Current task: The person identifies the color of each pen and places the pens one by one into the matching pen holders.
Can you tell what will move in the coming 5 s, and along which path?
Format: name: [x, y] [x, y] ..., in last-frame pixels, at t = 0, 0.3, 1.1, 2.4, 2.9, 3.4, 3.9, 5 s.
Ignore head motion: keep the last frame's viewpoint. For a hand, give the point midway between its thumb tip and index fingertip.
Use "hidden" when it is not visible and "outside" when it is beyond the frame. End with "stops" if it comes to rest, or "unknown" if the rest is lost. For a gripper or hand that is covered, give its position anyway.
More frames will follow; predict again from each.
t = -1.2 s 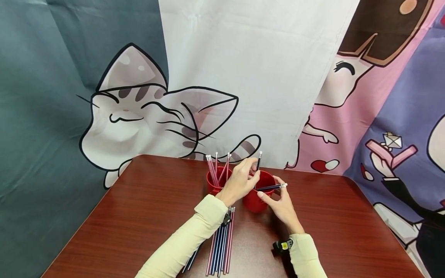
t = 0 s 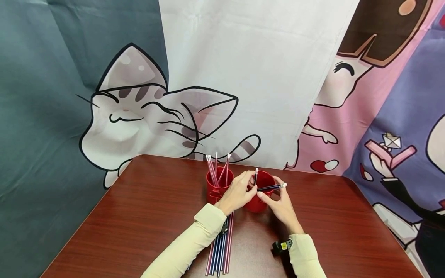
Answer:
red pencil: [230, 242] [230, 242] [230, 242] [230, 242] [230, 242] [230, 242] [235, 239] [240, 203]
left hand: [257, 181] [257, 182] [233, 179] [214, 180] stops
right hand: [266, 186] [266, 186] [266, 186] [268, 191] [248, 222] [234, 218] [234, 220] [241, 183]

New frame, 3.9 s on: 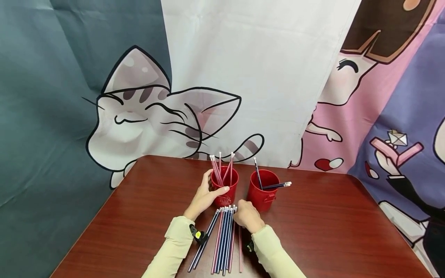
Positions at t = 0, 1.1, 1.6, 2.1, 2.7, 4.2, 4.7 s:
red pencil: [240, 238] [244, 202] [240, 165] [235, 165] [230, 172] stops
right hand: [238, 219] [245, 182] [244, 146] [238, 148] [233, 159] [237, 194] [237, 219]

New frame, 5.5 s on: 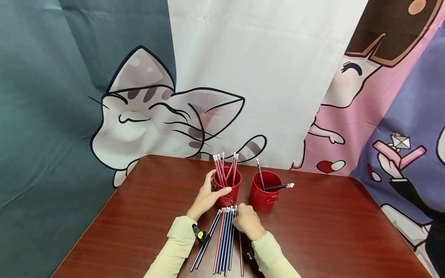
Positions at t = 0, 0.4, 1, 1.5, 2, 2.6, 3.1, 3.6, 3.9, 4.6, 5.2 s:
red pencil: [241, 242] [241, 233] [243, 192] [239, 163] [234, 167] [230, 179] [230, 178] [232, 172] stops
right hand: [238, 223] [239, 213] [246, 175] [242, 148] [235, 155] [230, 173] [230, 177] [243, 179] [260, 193] [281, 191] [272, 184]

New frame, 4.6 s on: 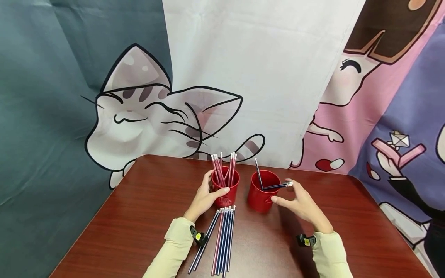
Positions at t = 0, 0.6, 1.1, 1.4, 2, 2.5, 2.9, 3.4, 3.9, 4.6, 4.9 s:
dark blue pencil: [231, 239] [231, 239] [231, 239] [231, 239] [231, 239] [232, 238] [232, 238] [234, 236] [245, 210] [259, 162] [262, 161]
left hand: [219, 180] [219, 186] [209, 191] [223, 207] [235, 233] [232, 232] [234, 229] [236, 229] [246, 202] [259, 156] [263, 155]
right hand: [280, 190] [271, 184] stops

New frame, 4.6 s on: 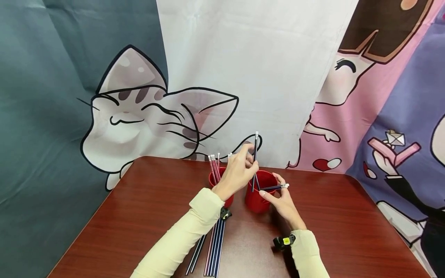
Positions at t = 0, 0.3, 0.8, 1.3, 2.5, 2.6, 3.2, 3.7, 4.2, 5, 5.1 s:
dark blue pencil: [254, 162] [258, 161] [257, 166] [254, 176] [258, 177] stops
left hand: [255, 156] [259, 155] [258, 161] [254, 173] [250, 179] [247, 182] [231, 218] [223, 234] stops

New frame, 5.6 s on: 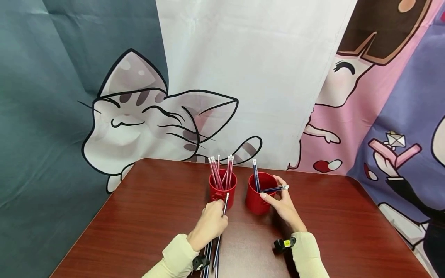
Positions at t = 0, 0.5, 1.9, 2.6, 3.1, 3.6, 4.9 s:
dark blue pencil: [220, 230] [224, 210] [243, 162] [254, 166] [254, 177] [253, 184] [252, 179]
left hand: [223, 216] [227, 197] [245, 154] [256, 158] [256, 172] [255, 176] [242, 195]

